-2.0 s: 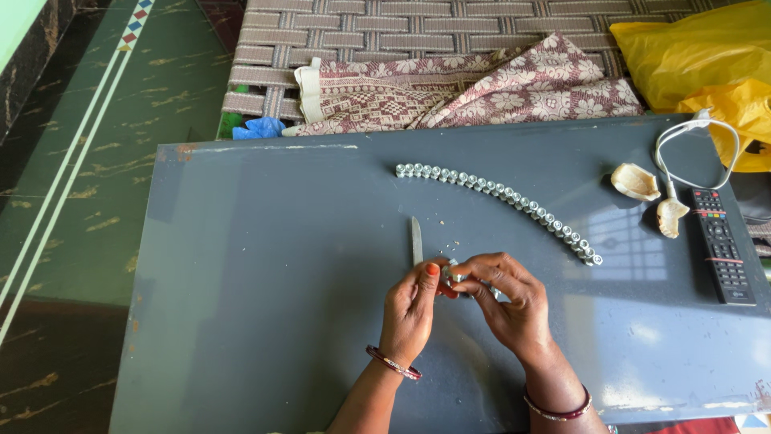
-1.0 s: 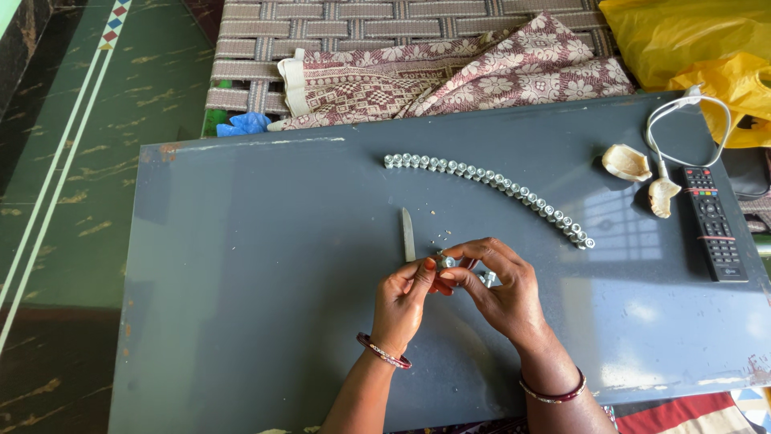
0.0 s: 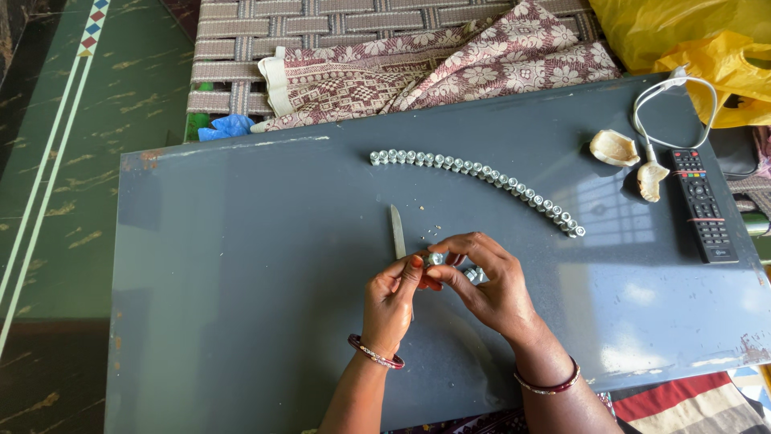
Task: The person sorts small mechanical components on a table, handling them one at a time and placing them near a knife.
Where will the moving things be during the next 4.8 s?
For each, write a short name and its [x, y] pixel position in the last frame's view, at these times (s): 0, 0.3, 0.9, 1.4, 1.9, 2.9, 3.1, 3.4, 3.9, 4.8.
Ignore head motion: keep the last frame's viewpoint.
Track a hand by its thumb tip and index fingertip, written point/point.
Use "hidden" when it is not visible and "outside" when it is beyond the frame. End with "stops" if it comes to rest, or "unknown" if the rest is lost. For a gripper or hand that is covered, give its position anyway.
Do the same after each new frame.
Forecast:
silver bolt with nut: [435, 259] [434, 260] [433, 260] [446, 256] [592, 253] [608, 240] [606, 239] [608, 238] [607, 238] [599, 239]
left hand: [418, 259]/[435, 257] [417, 260]/[436, 258] [420, 260]/[435, 251] [431, 258]/[444, 246] [431, 249]/[451, 241] [421, 252]/[442, 246] [420, 252]/[442, 246] [420, 253]/[442, 247] [422, 254]/[444, 247] [415, 258]/[435, 250]
right hand: [431, 275]/[438, 253] [431, 274]/[436, 252] [431, 271]/[439, 252] [440, 270]/[448, 249] [583, 260]/[599, 244] [603, 247]/[615, 237] [601, 247]/[612, 235] [600, 244]/[612, 233] [597, 245]/[612, 232] [591, 247]/[605, 233]

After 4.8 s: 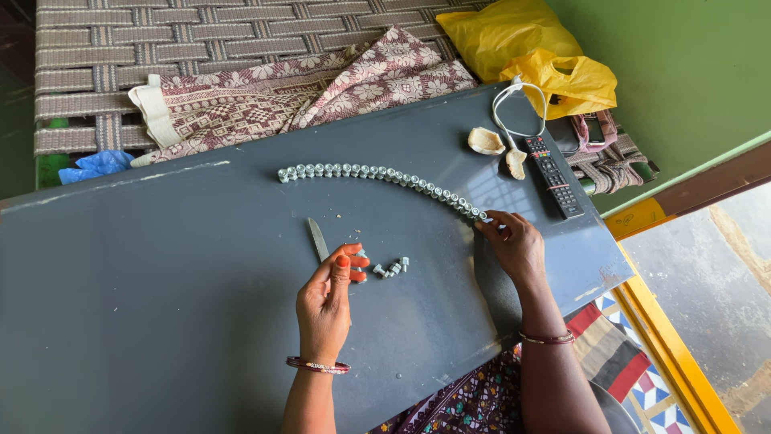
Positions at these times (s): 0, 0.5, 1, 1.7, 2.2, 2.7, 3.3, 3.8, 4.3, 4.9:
silver bolt with nut: hidden hidden hidden hidden [408, 258] [401, 237] [352, 252] stops
left hand: [345, 257]/[360, 248] [344, 258]/[358, 248] [344, 257]/[359, 247] [343, 254]/[358, 247] [340, 251]/[347, 243] [359, 253]/[360, 247] [345, 260]/[349, 245] [340, 267]/[339, 250] stops
right hand: [479, 226]/[486, 214] [475, 226]/[484, 217] [477, 224]/[487, 214] [486, 235]/[499, 228] [419, 267]/[416, 242] [396, 248]/[398, 230] [359, 257]/[352, 242] [362, 262]/[364, 234] [362, 261]/[365, 239] [365, 258]/[358, 240]

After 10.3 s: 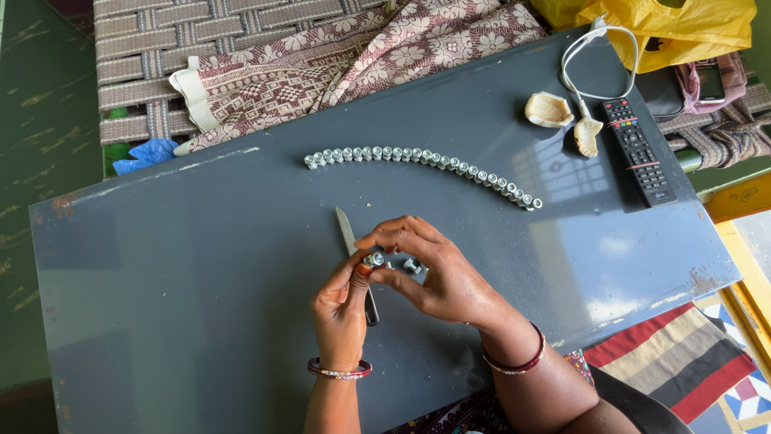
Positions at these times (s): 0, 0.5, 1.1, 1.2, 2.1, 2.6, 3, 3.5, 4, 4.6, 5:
silver bolt with nut: [375, 259] [376, 258] [302, 260] [304, 259] [322, 271] [314, 265] [294, 261] [303, 256] [310, 260] stops
left hand: [366, 267]/[369, 247] [366, 265]/[371, 247] [302, 261]/[298, 258] [302, 260]/[298, 257] [315, 274]/[315, 256] [313, 268]/[312, 260] [286, 265]/[285, 258] [297, 257]/[294, 258] [307, 247]/[296, 254] [301, 250]/[296, 254] [302, 270]/[305, 253]
right hand: [374, 281]/[370, 247] [371, 281]/[374, 244] [375, 254]/[380, 213] [375, 253]/[380, 215] [370, 255]/[370, 225] [370, 256]/[369, 228] [369, 255]/[368, 228] [371, 255]/[370, 228] [359, 270]/[354, 244] [359, 267]/[356, 241] [361, 262]/[359, 240]

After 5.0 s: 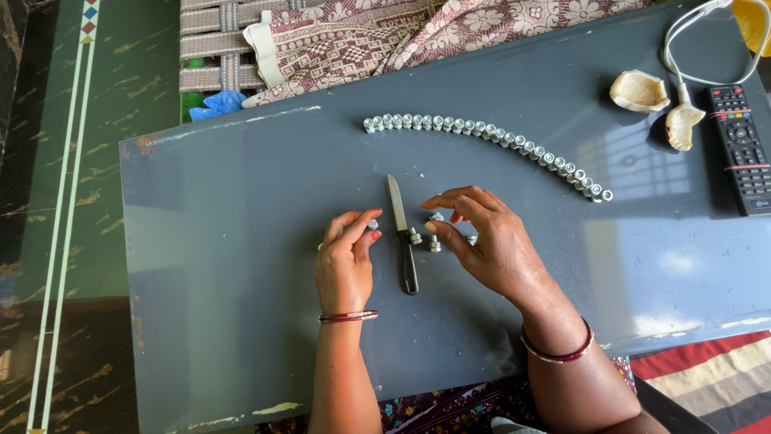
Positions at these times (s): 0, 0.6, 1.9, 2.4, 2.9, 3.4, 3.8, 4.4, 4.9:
silver bolt with nut: [372, 224] [385, 226] [422, 230] [422, 230] [421, 230] [419, 229] [420, 231] stops
left hand: [368, 228]/[373, 213] [378, 220]/[384, 212] [415, 226]/[422, 219] [413, 227]/[420, 220] [412, 226]/[419, 217] [407, 226]/[418, 217] [408, 226]/[419, 217] [411, 226]/[421, 218] [414, 230]/[424, 216]
right hand: [427, 229]/[428, 206] [426, 230]/[427, 206] [422, 248]/[434, 220] [422, 249]/[433, 221] [421, 250]/[431, 218] [420, 248]/[432, 224] [419, 250]/[432, 225] [422, 251]/[432, 226] [431, 247]/[435, 228]

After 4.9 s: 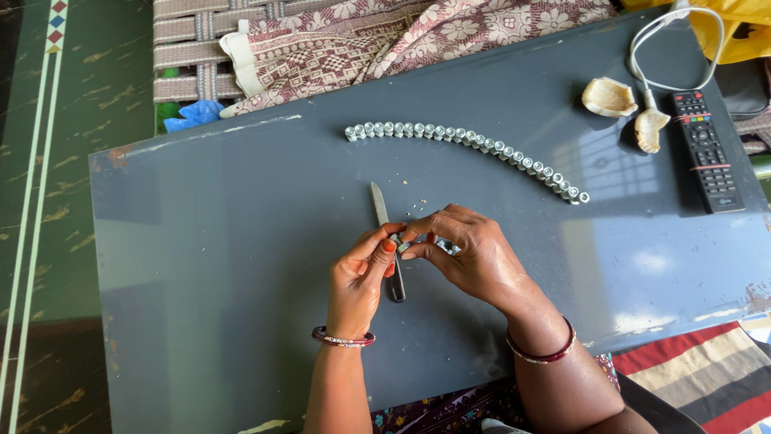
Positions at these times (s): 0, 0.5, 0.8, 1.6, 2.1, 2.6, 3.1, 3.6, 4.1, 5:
silver bolt with nut: [400, 244] [402, 252] [402, 253] [403, 249] [403, 245] [416, 236] [640, 205] [628, 194] [629, 191] [636, 191]
left hand: [390, 240]/[400, 227] [395, 241]/[399, 233] [399, 235]/[400, 246] [395, 241]/[404, 230] [390, 233]/[405, 228] [389, 224]/[406, 219] [381, 219]/[390, 213] [389, 228]/[397, 223] [392, 230]/[401, 226] [398, 230]/[404, 227]
right hand: [407, 256]/[411, 238] [406, 260]/[406, 240] [407, 262]/[405, 240] [409, 262]/[411, 241] [402, 269]/[404, 233] [416, 250]/[422, 226] [625, 213]/[650, 200] [615, 202]/[640, 190] [617, 199]/[640, 186] [627, 201]/[642, 183]

